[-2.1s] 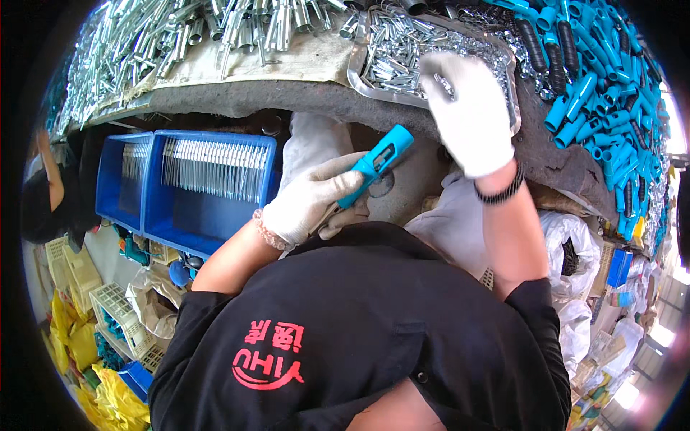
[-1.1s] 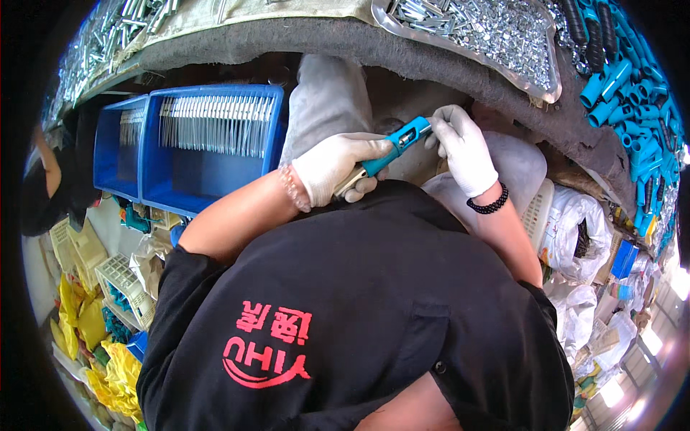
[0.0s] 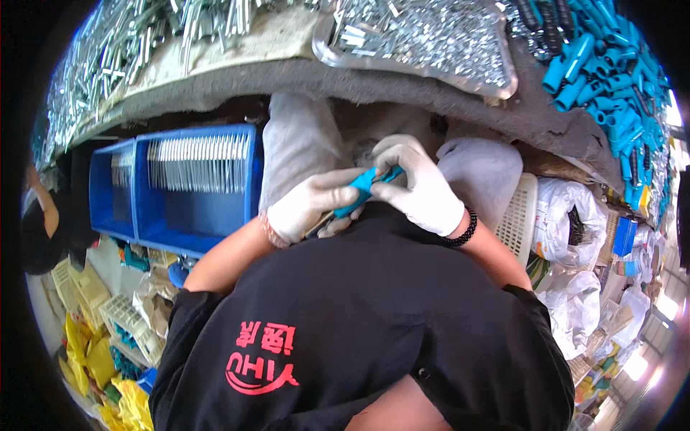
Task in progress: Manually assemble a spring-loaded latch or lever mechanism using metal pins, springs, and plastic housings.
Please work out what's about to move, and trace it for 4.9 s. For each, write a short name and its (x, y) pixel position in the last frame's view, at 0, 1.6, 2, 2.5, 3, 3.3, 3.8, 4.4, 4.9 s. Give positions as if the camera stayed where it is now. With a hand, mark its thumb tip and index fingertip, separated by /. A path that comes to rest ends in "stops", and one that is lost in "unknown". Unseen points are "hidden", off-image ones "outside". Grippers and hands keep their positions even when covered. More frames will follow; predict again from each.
teal slotted housing with metal tube: (364, 185) (373, 95) (392, 100) (372, 120) (331, 103) (344, 96) (363, 113) (300, 54) (303, 95)
small silver rivet: hidden (469, 42) (406, 104) hidden hidden hidden hidden hidden hidden
small silver rivet: hidden hidden hidden hidden hidden (378, 92) (381, 121) hidden hidden
left hand: (357, 191)/(376, 183) (359, 91)/(387, 94) (369, 98)/(386, 81) (369, 123)/(383, 119) (307, 80)/(353, 110) (314, 77)/(375, 87) (326, 90)/(386, 121) (259, 39)/(323, 41) (271, 82)/(311, 99)
right hand: (376, 187)/(381, 168) (475, 51)/(472, 44) (402, 117)/(414, 106) (421, 91)/(429, 75) (472, 56)/(464, 42) (393, 96)/(386, 88) (364, 132)/(388, 121) (304, 157)/(318, 176) outside

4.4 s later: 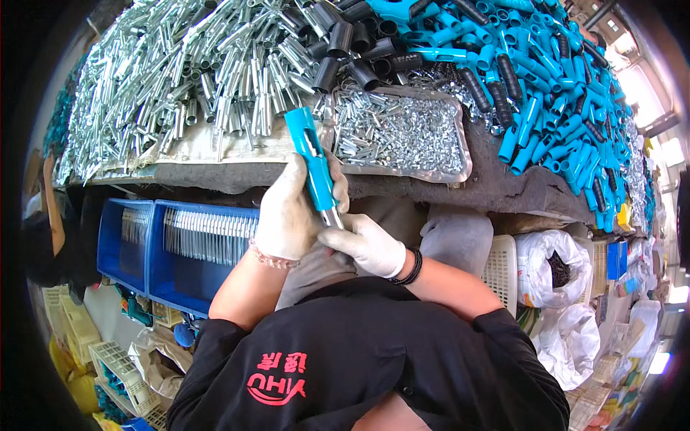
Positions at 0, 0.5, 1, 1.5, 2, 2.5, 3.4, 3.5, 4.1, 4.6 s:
teal slotted housing with metal tube: (314, 164) (315, 193) (348, 245) (355, 223) (370, 222) (342, 223) (320, 227) (319, 230) (322, 285) hidden
black plastic sleeve: (405, 62) (408, 59) (380, 220) (375, 194) (395, 211) (361, 211) (342, 215) (343, 218) (357, 274) (371, 244)
dark coil spring: hidden hidden hidden (466, 105) (424, 202) (384, 187) (378, 189) (378, 191) hidden hidden
teal pistol-grip handle: hidden hidden hidden hidden hidden hidden (450, 175) (448, 176) (427, 249) (444, 236)
left hand: (289, 152)/(330, 155) (292, 182)/(321, 196) (352, 232)/(366, 244) (365, 207)/(371, 206) (391, 233)/(383, 204) (367, 238)/(351, 203) (349, 237)/(331, 196) (349, 240)/(331, 197) (346, 277)/(360, 289) (362, 265)/(363, 222)
right hand: (317, 239)/(325, 254) (420, 52)/(433, 56) (404, 227)/(394, 202) (468, 117)/(469, 108) (450, 195)/(448, 186) (485, 88)/(491, 74) (445, 167)/(432, 156) (443, 175)/(430, 164) (442, 251)/(422, 242) (436, 234)/(426, 222)

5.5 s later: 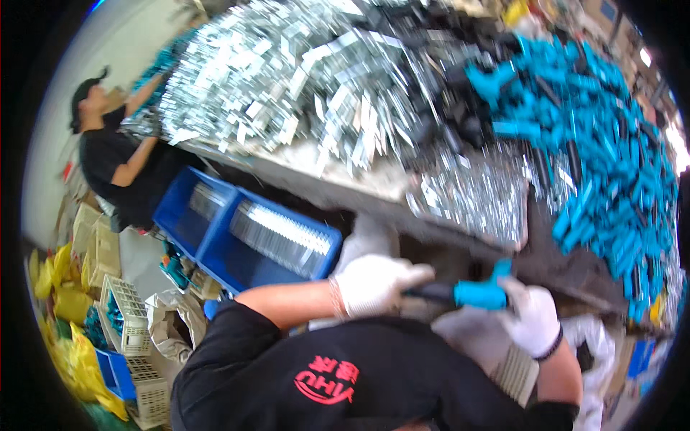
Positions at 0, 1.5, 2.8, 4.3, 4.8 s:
black plastic sleeve: (433, 292) (431, 320) (400, 296) (352, 263) (361, 265)
teal pistol-grip handle: (491, 293) (487, 321) (455, 303) (300, 236) (310, 235)
left hand: (417, 307)/(427, 273) (415, 323)/(430, 311) (406, 313)/(409, 296) (395, 276)/(411, 265) (403, 277)/(419, 272)
right hand: (492, 312)/(500, 281) (511, 318)/(501, 290) (452, 314)/(461, 284) (453, 283)/(450, 279) (453, 293)/(456, 293)

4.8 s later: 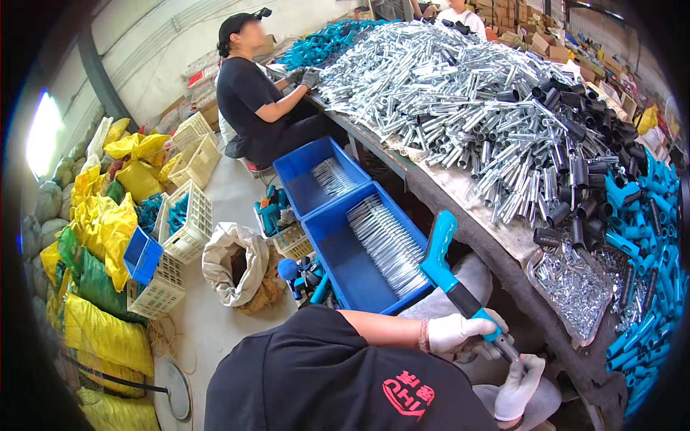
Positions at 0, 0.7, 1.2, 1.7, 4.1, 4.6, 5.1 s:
teal slotted housing with metal tube: (485, 324) (483, 327) (482, 327) (481, 327) (484, 309) (485, 312) (488, 325)
black plastic sleeve: (464, 300) (462, 302) (461, 303) (463, 302) (471, 277) (473, 278) (482, 292)
teal pistol-grip handle: (437, 253) (439, 259) (434, 257) (436, 251) (452, 223) (462, 221) (467, 224)
left hand: (493, 326)/(504, 329) (492, 329)/(502, 332) (491, 329)/(501, 332) (493, 336)/(501, 334) (495, 343)/(499, 336) (492, 341)/(497, 337) (499, 365)/(505, 359)
right hand: (518, 360)/(520, 362) (515, 367)/(520, 364) (515, 363)/(514, 362) (512, 362)/(506, 365) (498, 358)/(491, 374) (503, 359)/(496, 372) (503, 363)/(488, 378)

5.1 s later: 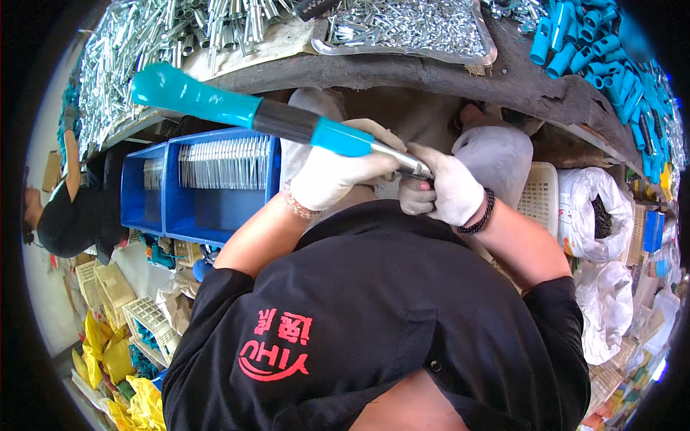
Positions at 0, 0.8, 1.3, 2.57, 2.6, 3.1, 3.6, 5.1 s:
teal slotted housing with metal tube: (342, 138) (407, 146) (396, 137) hidden hidden hidden hidden (516, 224)
black plastic sleeve: (286, 121) (421, 142) (406, 133) hidden hidden hidden hidden (522, 242)
teal pistol-grip handle: (189, 96) (448, 132) (424, 126) hidden hidden hidden hidden (529, 269)
left hand: (395, 166)/(399, 152) (389, 104)/(384, 101) (391, 106)/(389, 97) (409, 177)/(404, 174) (412, 177)/(405, 174) (392, 176)/(399, 171) (401, 181)/(399, 180) (446, 173)/(459, 123)
right hand: (408, 154)/(411, 182) (447, 140)/(458, 126) (422, 139)/(427, 118) (423, 174)/(425, 176) (423, 172)/(426, 174) (411, 172)/(414, 173) (418, 180)/(421, 182) (526, 272)/(535, 266)

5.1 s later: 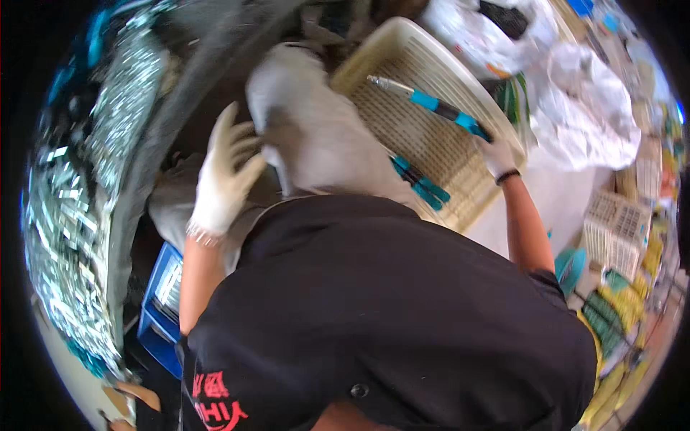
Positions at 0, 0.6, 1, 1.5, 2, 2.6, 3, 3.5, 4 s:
teal slotted housing with metal tube: (425, 100) (408, 159) hidden hidden hidden hidden hidden hidden hidden
black plastic sleeve: (446, 111) (422, 169) hidden hidden hidden hidden hidden hidden hidden
teal pistol-grip handle: (477, 128) (436, 180) hidden hidden hidden hidden hidden hidden hidden
metal plunger with thin rod: hidden hidden hidden hidden hidden (103, 193) (125, 203) (143, 227) hidden
short metal tube: hidden hidden hidden hidden hidden (85, 256) (86, 267) (175, 239) (197, 209)
left hand: (264, 162)/(236, 111) (215, 219)/(193, 195) (211, 223)/(188, 197) (168, 238)/(151, 223) (108, 275)/(105, 273) (88, 260)/(81, 252) (82, 260)/(79, 256) (186, 240)/(170, 223) (207, 212)/(193, 207)
right hand: (475, 135)/(481, 121) (443, 188)/(445, 187) (436, 178)/(441, 178) (107, 174)/(97, 172) (73, 176)/(71, 158) (88, 174)/(89, 167) (104, 167)/(108, 170) (131, 203)/(131, 199) (186, 201)/(208, 178)

